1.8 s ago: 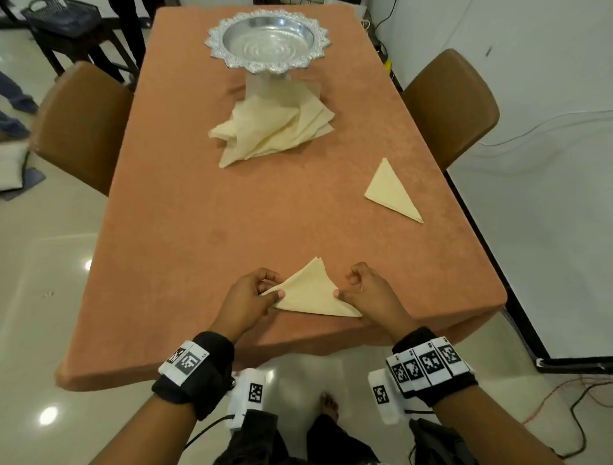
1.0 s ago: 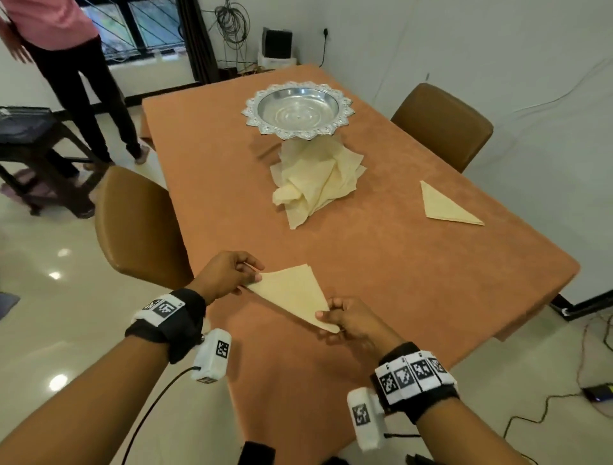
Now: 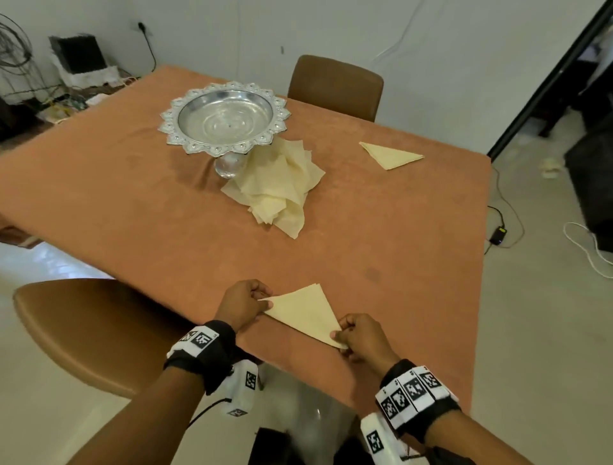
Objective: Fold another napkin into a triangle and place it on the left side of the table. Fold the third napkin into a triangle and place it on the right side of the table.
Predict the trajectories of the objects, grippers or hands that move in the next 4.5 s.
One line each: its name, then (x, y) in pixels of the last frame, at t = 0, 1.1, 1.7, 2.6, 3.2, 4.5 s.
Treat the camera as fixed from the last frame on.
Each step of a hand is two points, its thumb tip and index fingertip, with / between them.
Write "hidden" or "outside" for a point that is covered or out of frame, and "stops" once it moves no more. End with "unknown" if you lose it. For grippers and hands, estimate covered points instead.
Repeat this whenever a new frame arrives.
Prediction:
cream triangular folded napkin: (307, 312) (297, 319) stops
cream cloth napkin: (274, 190) (274, 190) (278, 191) (287, 184) (306, 183) (473, 213)
left hand: (268, 305)/(270, 298) (255, 228)/(252, 218) (284, 216)/(270, 207) (311, 219)/(294, 208) (305, 197)/(291, 194) (448, 205)/(437, 204)
right hand: (331, 334)/(336, 333) (335, 234)/(339, 232) (329, 181)/(325, 184) (331, 194)/(317, 191) (329, 168)/(328, 171) (451, 196)/(448, 190)

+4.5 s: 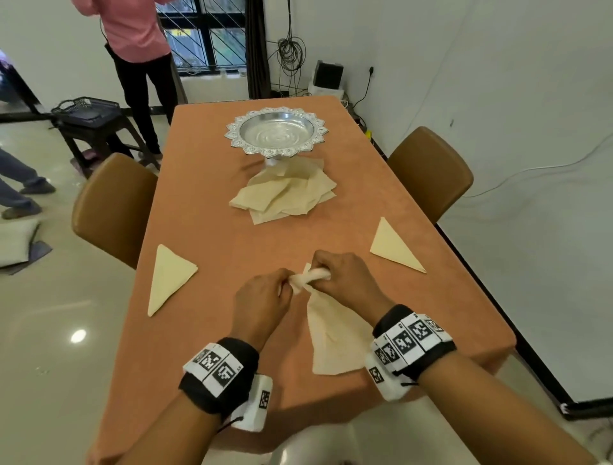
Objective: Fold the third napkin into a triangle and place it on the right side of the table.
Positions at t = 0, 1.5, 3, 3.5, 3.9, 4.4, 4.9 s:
cream cloth napkin: (335, 326) (324, 281) (337, 343) (319, 321) (316, 320) (319, 317) (320, 322)
left hand: (287, 280)/(293, 276) (295, 249)/(290, 251) (321, 334)/(301, 307) (305, 313)/(286, 286) (310, 318)/(293, 293) (312, 317)/(291, 292) (329, 352)/(307, 324)
right hand: (308, 281)/(314, 274) (324, 222)/(322, 221) (354, 317)/(356, 296) (343, 286)/(337, 270) (346, 266)/(346, 248) (352, 264)/(346, 257) (348, 342)/(350, 318)

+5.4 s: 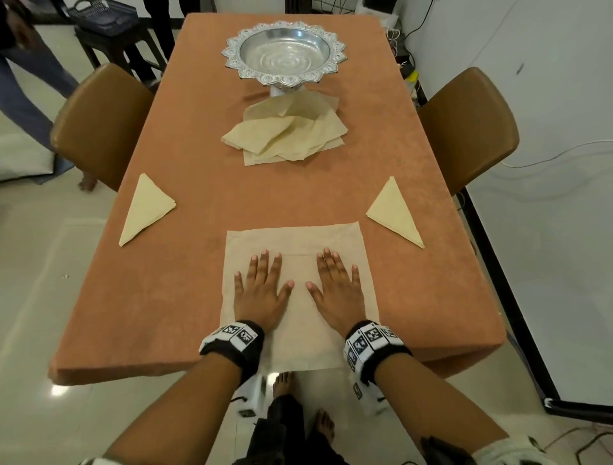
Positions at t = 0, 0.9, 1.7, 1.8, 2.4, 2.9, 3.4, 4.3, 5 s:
cream cloth napkin: (298, 291) (295, 294) (301, 293) (301, 292) (301, 295) (300, 300) (303, 298) (289, 253) (291, 271)
left hand: (291, 281)/(277, 253) (272, 245)/(262, 223) (272, 316)/(264, 287) (241, 315)/(228, 288) (214, 301)/(190, 288) (249, 243)/(240, 222) (249, 240)/(246, 232) (229, 189)/(237, 189) (228, 284)/(220, 282)
right hand: (309, 282)/(319, 254) (306, 249)/(316, 223) (325, 321)/(335, 294) (358, 314)/(369, 286) (386, 304)/(404, 282) (334, 249)/(343, 226) (348, 233)/(345, 224) (340, 189)/(330, 190) (351, 280)/(353, 284)

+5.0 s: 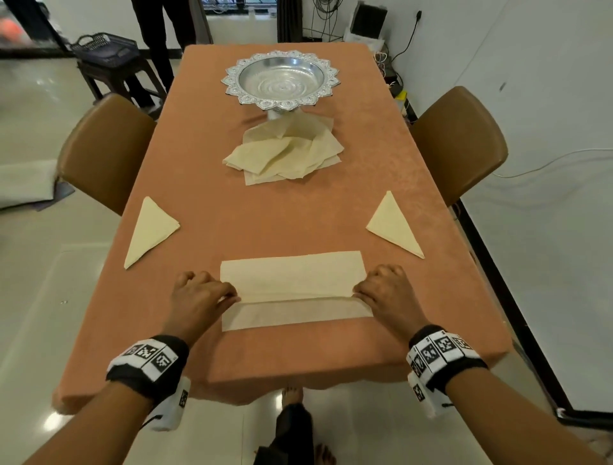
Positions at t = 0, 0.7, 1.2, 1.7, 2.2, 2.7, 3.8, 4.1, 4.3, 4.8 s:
cream cloth napkin: (295, 287) (294, 292) (294, 290) (295, 292) (294, 290) (296, 285) (309, 320) (309, 321) (308, 318) (313, 320)
left hand: (234, 302)/(226, 301) (249, 321)/(237, 317) (273, 297)/(257, 266) (241, 271)/(239, 265) (234, 331)/(228, 314) (236, 314)/(228, 318) (266, 317)/(250, 292) (280, 313)/(269, 284) (291, 305)/(287, 281) (257, 336)/(251, 316)
right hand: (355, 293)/(357, 297) (350, 308)/(352, 301) (320, 293)/(323, 264) (347, 258)/(347, 255) (370, 310)/(367, 294) (366, 301)/(367, 301) (347, 320)/(348, 285) (332, 307)/(336, 277) (357, 284)/(356, 259) (392, 324)/(395, 302)

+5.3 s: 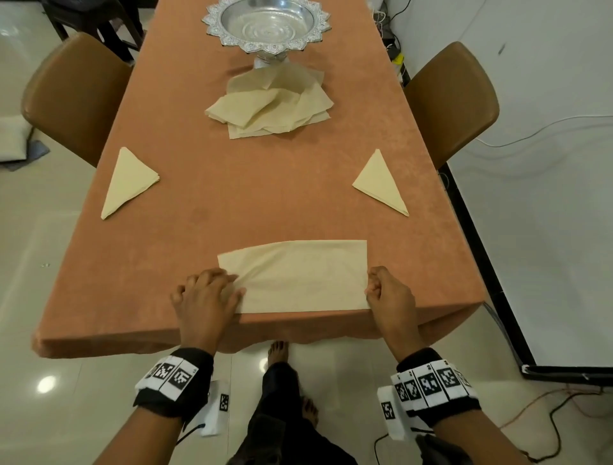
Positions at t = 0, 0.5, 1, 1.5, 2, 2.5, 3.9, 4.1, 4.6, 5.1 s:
cream cloth napkin: (297, 277) (295, 268) (294, 268) (294, 268) (294, 267) (294, 269) (316, 279) (325, 281) (290, 250) (285, 207)
left hand: (241, 288)/(231, 279) (287, 266)/(279, 239) (277, 257)/(275, 233) (277, 258)/(275, 233) (276, 257)/(274, 232) (229, 254)/(216, 232) (359, 242)/(365, 228) (365, 240)/(364, 238) (317, 193)/(319, 187) (261, 144)/(264, 141)
right hand: (372, 286)/(370, 273) (318, 269)/(322, 241) (317, 257)/(329, 234) (313, 256)/(324, 233) (312, 256)/(322, 231) (315, 255)/(322, 229) (382, 274)/(381, 268) (370, 272)/(380, 265) (357, 226)/(356, 223) (312, 148)/(305, 142)

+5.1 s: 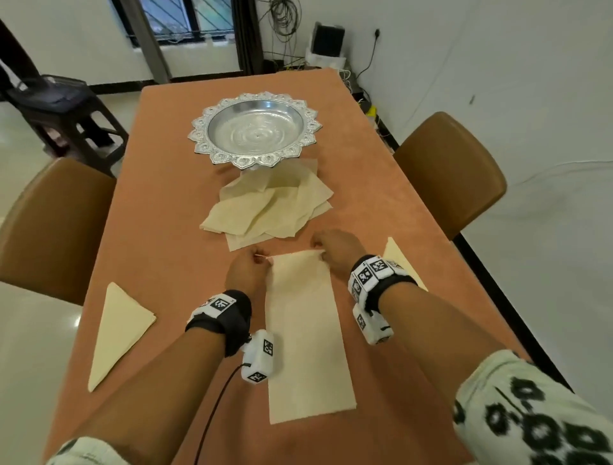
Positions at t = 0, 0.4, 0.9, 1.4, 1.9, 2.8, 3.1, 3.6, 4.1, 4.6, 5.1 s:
cream cloth napkin: (306, 331) (303, 328) (305, 338) (309, 345) (336, 436) (324, 397) (322, 384) (332, 412) (335, 437) (337, 438) (333, 426)
left hand: (269, 261)/(270, 256) (274, 345)/(275, 327) (274, 431)/(269, 430) (260, 451)/(261, 452) outside (273, 315)/(271, 313) (277, 305)/(277, 297) (275, 346)/(278, 338) outside/(311, 463) outside (298, 419)/(284, 367)
right hand: (324, 253)/(314, 246) (326, 302)/(317, 294) (351, 413)/(349, 407) (351, 408)/(354, 408) outside/(371, 438) (331, 303)/(332, 300) (335, 294)/(328, 285) (354, 327)/(345, 324) (384, 446)/(376, 443) outside/(380, 458) (347, 400)/(339, 374)

